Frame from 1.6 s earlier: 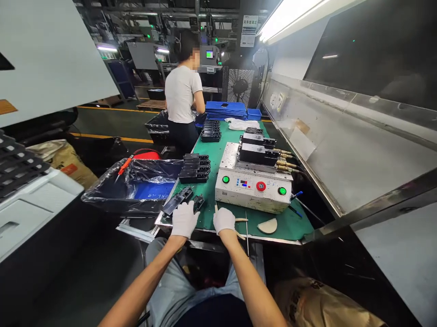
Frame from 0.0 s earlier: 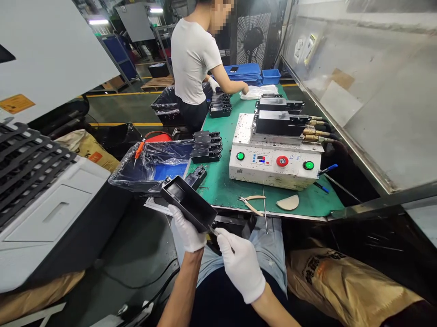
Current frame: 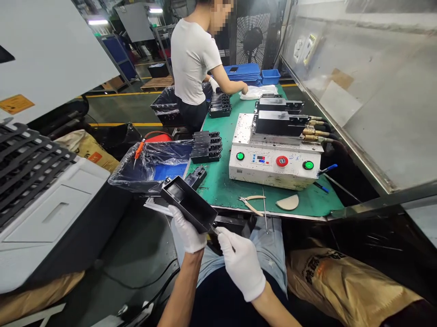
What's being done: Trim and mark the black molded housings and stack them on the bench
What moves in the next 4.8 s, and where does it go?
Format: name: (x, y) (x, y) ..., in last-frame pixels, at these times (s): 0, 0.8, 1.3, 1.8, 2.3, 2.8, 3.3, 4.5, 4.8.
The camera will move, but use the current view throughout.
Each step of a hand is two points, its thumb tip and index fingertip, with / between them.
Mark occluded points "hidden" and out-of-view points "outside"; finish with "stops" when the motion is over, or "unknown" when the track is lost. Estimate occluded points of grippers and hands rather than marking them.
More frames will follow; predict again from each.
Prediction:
black molded housing: (189, 204) (204, 212) (217, 231) (221, 234) (226, 236) (225, 235) (222, 233) (230, 247) (233, 252)
small trimming knife: (216, 232) (229, 235) (236, 227) (260, 195) (230, 219) (232, 222) (231, 223) (241, 213) (238, 210)
left hand: (169, 204)/(181, 190) (190, 200)/(208, 202) (207, 212)/(221, 226) unknown
right hand: (222, 235)/(214, 229) (234, 235)/(230, 234) (241, 228)/(238, 228) (262, 201)/(254, 198) (236, 223)/(226, 217) (236, 223)/(226, 232) (235, 224)/(226, 235) (250, 215)/(245, 231) (243, 207)/(251, 224)

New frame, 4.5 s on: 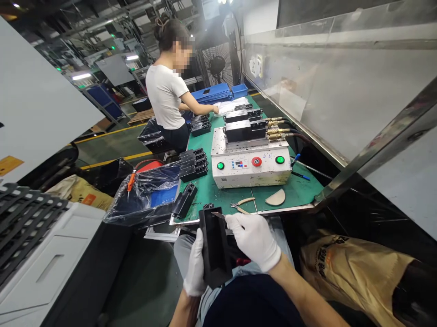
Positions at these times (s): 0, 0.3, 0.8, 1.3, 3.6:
black molded housing: (211, 253) (212, 258) (206, 247) (203, 239) (190, 196)
black molded housing: (184, 201) (184, 201) (184, 201) (184, 201) (166, 210)
small trimming knife: (222, 217) (218, 214) (214, 232) (213, 248) (216, 242)
right hand: (228, 216)/(230, 232) (220, 210)/(234, 225) (214, 228)/(231, 241) (215, 245)/(230, 257) (222, 242)/(218, 248)

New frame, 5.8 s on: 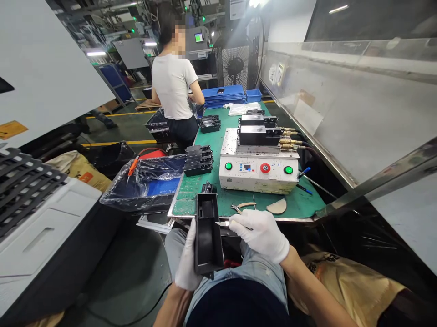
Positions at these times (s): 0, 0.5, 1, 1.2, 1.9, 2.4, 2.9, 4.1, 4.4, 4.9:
black molded housing: (208, 233) (214, 250) (207, 236) (207, 235) (206, 233) (205, 225) (209, 234) (217, 246) (219, 250) (223, 250)
small trimming knife: (225, 223) (240, 194) (210, 217) (209, 215) (212, 216) (223, 220) (233, 207) (226, 220) (228, 212) (231, 215)
left hand: (198, 219)/(214, 222) (201, 231)/(214, 234) (201, 226)/(208, 221) (201, 227)/(204, 221) (206, 228)/(203, 218) (210, 237)/(200, 221) (200, 233)/(202, 221) unknown
right hand: (231, 222)/(238, 230) (240, 196)/(239, 203) (212, 221)/(204, 224) (212, 219)/(205, 226) (215, 218)/(210, 228) (226, 215)/(217, 225) (236, 208)/(232, 228) (231, 219)/(232, 238) (231, 211)/(240, 227) (235, 213)/(248, 229)

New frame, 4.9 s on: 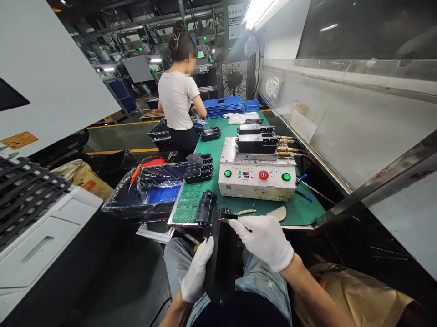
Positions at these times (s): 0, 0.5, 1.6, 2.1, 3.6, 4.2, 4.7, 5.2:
black molded housing: (222, 256) (217, 243) (215, 237) (214, 232) (225, 252) (206, 258) (216, 253) (228, 247)
small trimming knife: (229, 221) (220, 243) (216, 238) (212, 258) (236, 217) (266, 210) (276, 214) hidden
blue marker pen: (304, 196) (304, 196) (304, 196) (304, 196) (304, 196) (304, 196) (310, 179) (278, 201)
left hand: (214, 234)/(223, 232) (209, 226)/(217, 238) (205, 220)/(211, 230) (205, 218)/(215, 219) (215, 239)/(219, 239) (204, 246)/(211, 255) unknown
right hand: (233, 219)/(246, 235) (225, 240)/(238, 257) (219, 235)/(233, 252) (216, 256)/(231, 270) (238, 218)/(242, 228) (269, 208)/(271, 207) (305, 174)/(303, 180) (269, 189)/(263, 200)

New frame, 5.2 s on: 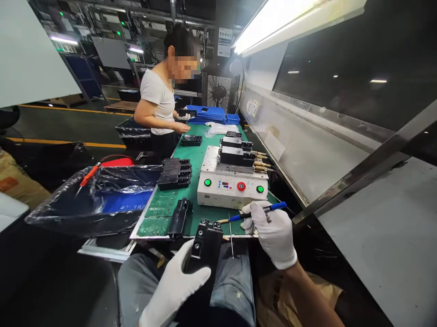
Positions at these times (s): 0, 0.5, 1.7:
blue marker pen: (254, 213) (244, 217) (231, 236)
left hand: (210, 266)/(201, 242) (207, 275)/(202, 247) (212, 281)/(206, 248)
right hand: (249, 203)/(242, 213) (239, 207)/(234, 218) (217, 231)/(213, 239)

